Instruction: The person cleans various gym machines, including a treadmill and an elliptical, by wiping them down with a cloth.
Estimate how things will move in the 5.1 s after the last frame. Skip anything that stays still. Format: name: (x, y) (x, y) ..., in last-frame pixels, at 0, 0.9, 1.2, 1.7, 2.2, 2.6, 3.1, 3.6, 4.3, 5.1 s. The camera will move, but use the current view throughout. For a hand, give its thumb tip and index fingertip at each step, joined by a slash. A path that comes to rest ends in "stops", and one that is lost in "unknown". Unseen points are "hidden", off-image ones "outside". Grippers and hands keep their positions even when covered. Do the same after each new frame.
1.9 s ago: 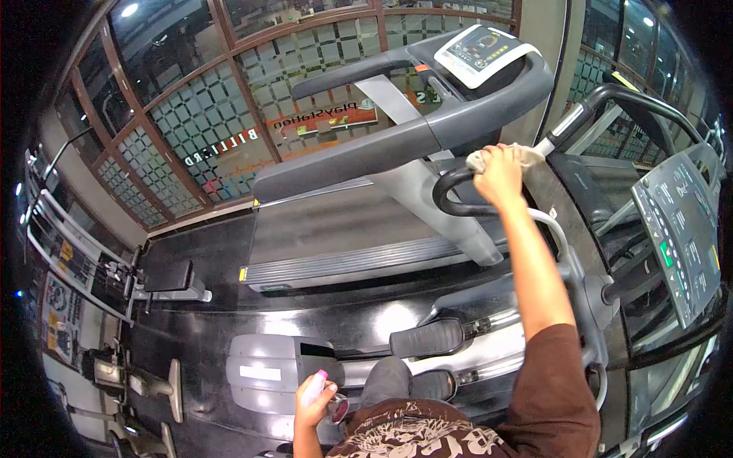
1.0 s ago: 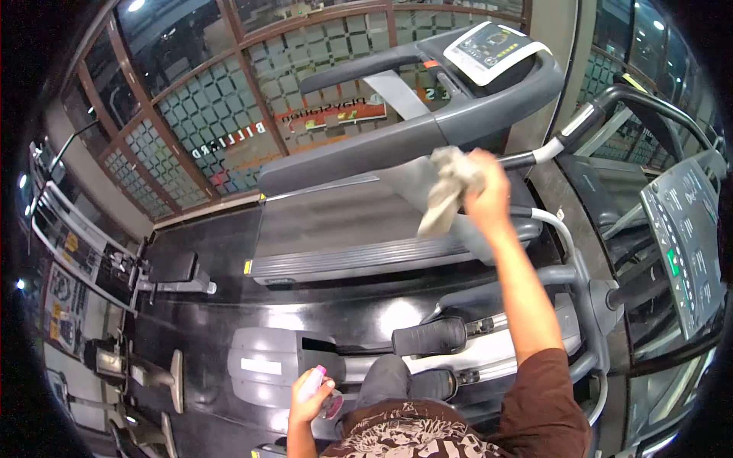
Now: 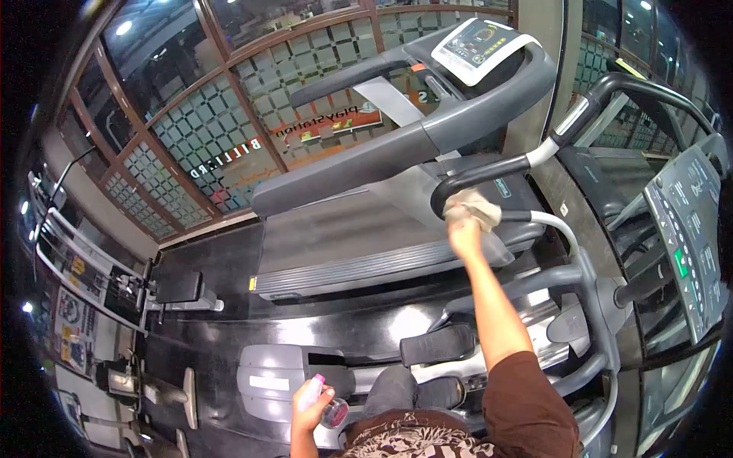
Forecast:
beige cleaning cloth: (473, 208) (499, 202) (499, 200) (490, 217) (511, 206) (505, 238) (538, 218) (545, 217) (532, 200) (496, 210)
pink and white spray bottle: (323, 402) (322, 399) (334, 388) (345, 391) (362, 365) (357, 356) (346, 363) (359, 365) (335, 382) (344, 410)
left hand: (332, 392)/(326, 388) (330, 390)/(323, 386) (343, 380)/(336, 377) (358, 380)/(351, 374) (374, 361)/(368, 355) (366, 350)/(362, 344) (362, 355)/(352, 345) (375, 359)/(366, 345) (349, 375)/(337, 361) (350, 400)/(345, 399)
right hand: (453, 220)/(452, 205) (482, 230)/(480, 206) (515, 218)/(513, 200) (474, 243)/(473, 220) (498, 221)/(496, 206) (529, 215)/(528, 208) (522, 227)/(534, 210) (541, 208)/(543, 207) (522, 197)/(528, 186) (506, 222)/(505, 208)

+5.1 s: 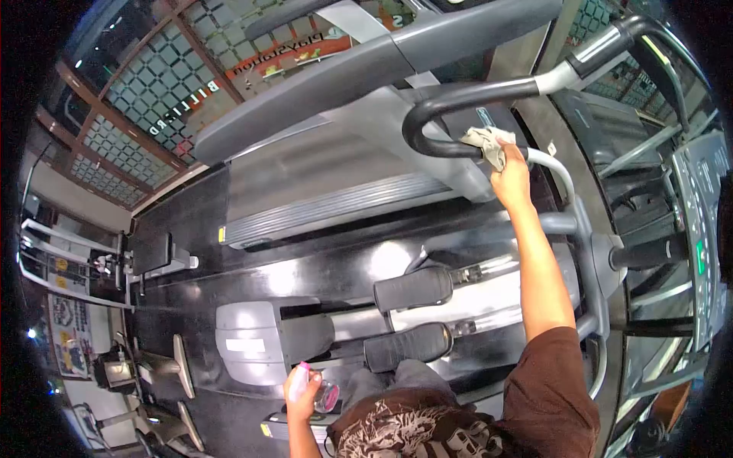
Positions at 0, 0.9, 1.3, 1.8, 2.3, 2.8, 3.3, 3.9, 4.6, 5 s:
beige cleaning cloth: (488, 144) (435, 384) (423, 385) (420, 384) (424, 372) (462, 318) (505, 278) (485, 289) (491, 286) (491, 288)
pink and white spray bottle: (314, 388) (304, 399) (298, 382) (321, 371) (340, 341) (387, 328) (417, 339) stops
left hand: (319, 376)/(313, 374) (315, 395)/(311, 390) (304, 380)/(303, 374) (328, 376)/(325, 366) (349, 343)/(344, 341) (394, 329)/(391, 322) (422, 341)/(416, 337) stops
right hand: (500, 160)/(499, 143) (433, 387)/(429, 379) (421, 396)/(426, 389) (418, 390)/(420, 380) (420, 370)/(430, 364) (464, 321)/(468, 311) (506, 285)/(508, 273) (492, 293)/(488, 281) (495, 294)/(495, 280) (487, 300)/(492, 288)

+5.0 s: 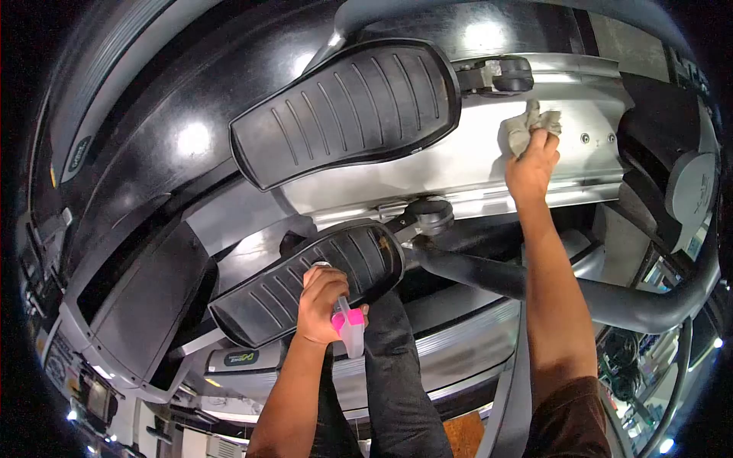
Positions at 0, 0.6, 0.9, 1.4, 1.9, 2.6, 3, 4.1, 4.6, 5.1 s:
beige cleaning cloth: (531, 126) (560, 136) (485, 161) (475, 163) (480, 170) (358, 193) (488, 168) (293, 193) (294, 134) (304, 188)
pink and white spray bottle: (341, 313) (311, 311) (300, 306) (286, 300) (278, 295) (270, 288) (266, 285) (265, 282) stops
black ribbed elliptical pedal: (309, 283) (289, 284) (281, 283) (274, 281) (270, 279) (266, 278) stops
black ribbed elliptical pedal: (347, 112) (366, 108) (377, 105) (391, 101) (402, 100) (407, 96) (398, 93) stops
left hand: (364, 306)/(346, 293) (327, 300)/(314, 291) (317, 297)/(302, 288) (303, 288)/(287, 281) (292, 285)/(278, 277) (284, 277)/(270, 273) (275, 274)/(261, 269) (273, 271)/(260, 267) (279, 272)/(265, 265) (279, 270)/(266, 264)
right hand: (517, 156)/(533, 128) (556, 165)/(573, 144) (474, 190)/(488, 163) (462, 182)/(480, 160) (502, 181)/(499, 163) (369, 223)/(374, 191) (486, 187)/(498, 166) (311, 205)/(301, 187) (299, 166)/(296, 146) (324, 195)/(309, 185)

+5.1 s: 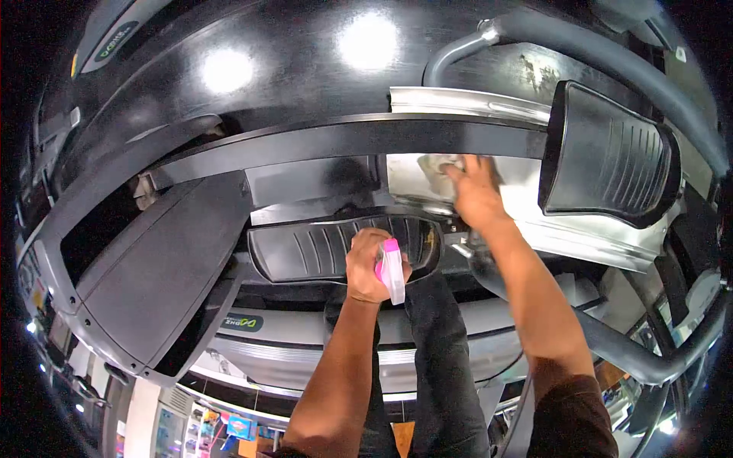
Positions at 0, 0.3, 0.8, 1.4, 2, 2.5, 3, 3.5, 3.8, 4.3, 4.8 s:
beige cleaning cloth: (440, 172) (521, 217) (589, 231) (447, 159) (428, 101) (433, 224) (272, 129) (336, 139) (448, 136) (352, 144) (256, 134)
pink and white spray bottle: (389, 267) (384, 259) (265, 280) (226, 277) (250, 275) (253, 274) (255, 268) (251, 274) (224, 300) (241, 312) (235, 318)
black ribbed elliptical pedal: (609, 155) (610, 154) (611, 156) (611, 156) (611, 156) (611, 156) (615, 152) (614, 155) (618, 156) (608, 148) (586, 133)
left hand: (403, 259)/(394, 249) (397, 249)/(390, 242) (279, 260)/(276, 267) (235, 262)/(233, 264) (265, 270)/(255, 260) (270, 261)/(260, 256) (271, 259)/(259, 252) (269, 263)/(260, 259) (242, 286)/(234, 284) (259, 303)/(254, 298) (256, 310)/(247, 305)
right hand: (462, 190)/(447, 172) (545, 235)/(532, 210) (580, 241)/(601, 230) (454, 165)/(450, 136) (424, 130)/(426, 113) (471, 261)/(450, 200) (280, 174)/(256, 123) (374, 196)/(341, 158) (468, 197)/(450, 151) (367, 186)/(341, 148) (255, 159)/(247, 147)

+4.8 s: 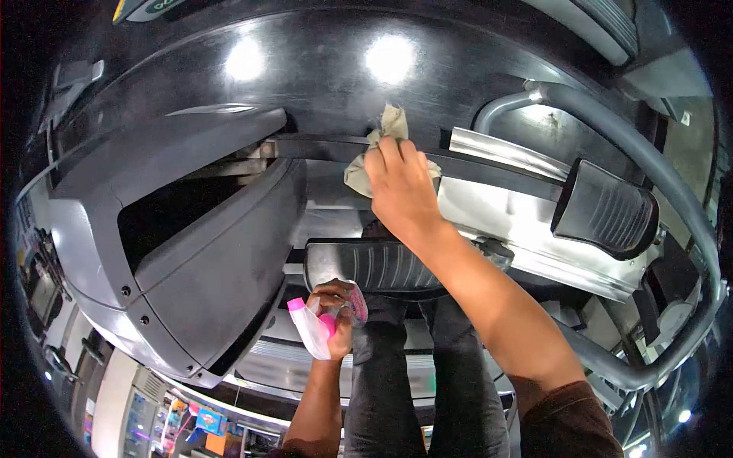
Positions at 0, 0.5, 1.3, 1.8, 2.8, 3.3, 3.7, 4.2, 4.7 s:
beige cleaning cloth: (384, 155) (489, 147) (408, 143) (326, 134) (440, 285) (429, 284) (416, 276) (399, 289) (472, 276)
pink and white spray bottle: (326, 316) (314, 320) (335, 336) (335, 347) (320, 354) (323, 359) (326, 361) (295, 375) (311, 373)
black ribbed elliptical pedal: (384, 267) (384, 267) (384, 267) (384, 267) (384, 267) (421, 289) (413, 285) stops
black ribbed elliptical pedal: (606, 210) (590, 198) (555, 184) (542, 182) (558, 187) (565, 190) (574, 196) (583, 201) (583, 197)
left hand: (352, 309)/(340, 304) (338, 311)/(328, 308) (361, 333)/(352, 327) (363, 346)/(356, 336) (348, 349)/(340, 341) (348, 354)/(342, 348) (350, 358)/(342, 349) (316, 375)/(307, 363) (338, 368)/(326, 361)
right hand: (377, 176)/(373, 163) (496, 171)/(501, 144) (427, 168)/(411, 156) (344, 146)/(331, 131) (456, 306)/(449, 284) (445, 300)/(445, 275) (407, 303)/(413, 282) (413, 299)/(405, 291) (476, 284)/(473, 275)

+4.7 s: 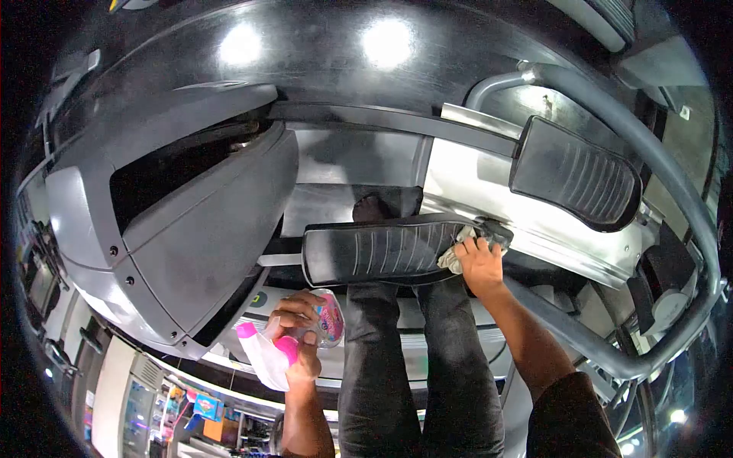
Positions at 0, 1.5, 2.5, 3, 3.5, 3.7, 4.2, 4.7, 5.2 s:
beige cleaning cloth: (460, 251) (278, 273) (251, 325) (294, 332) (315, 320) (349, 320) (373, 333) (308, 326) (330, 331)
pink and white spray bottle: (290, 339) (225, 403) (203, 412) (201, 418) (187, 431) (187, 427) (172, 449) outside (126, 439)
black ribbed elliptical pedal: (389, 251) (393, 264) (399, 294) (444, 294) (471, 292) (486, 291) stops
black ribbed elliptical pedal: (575, 174) (553, 176) (494, 168) (493, 156) (497, 147) stops
left hand: (316, 334)/(305, 328) (237, 413)/(239, 394) (206, 420)/(212, 405) (206, 424)/(211, 411) (192, 437)/(193, 423) (191, 432)/(196, 419) (177, 457)/(179, 439) outside/(182, 454) (131, 451)/(129, 430)
right hand: (465, 259)/(462, 250) (296, 272)/(297, 264) (260, 329)/(249, 317) (325, 352)/(288, 328) (336, 327)/(311, 315) (366, 326)/(349, 317) (385, 353)/(364, 335) (333, 339)/(310, 323) (342, 365)/(331, 339)

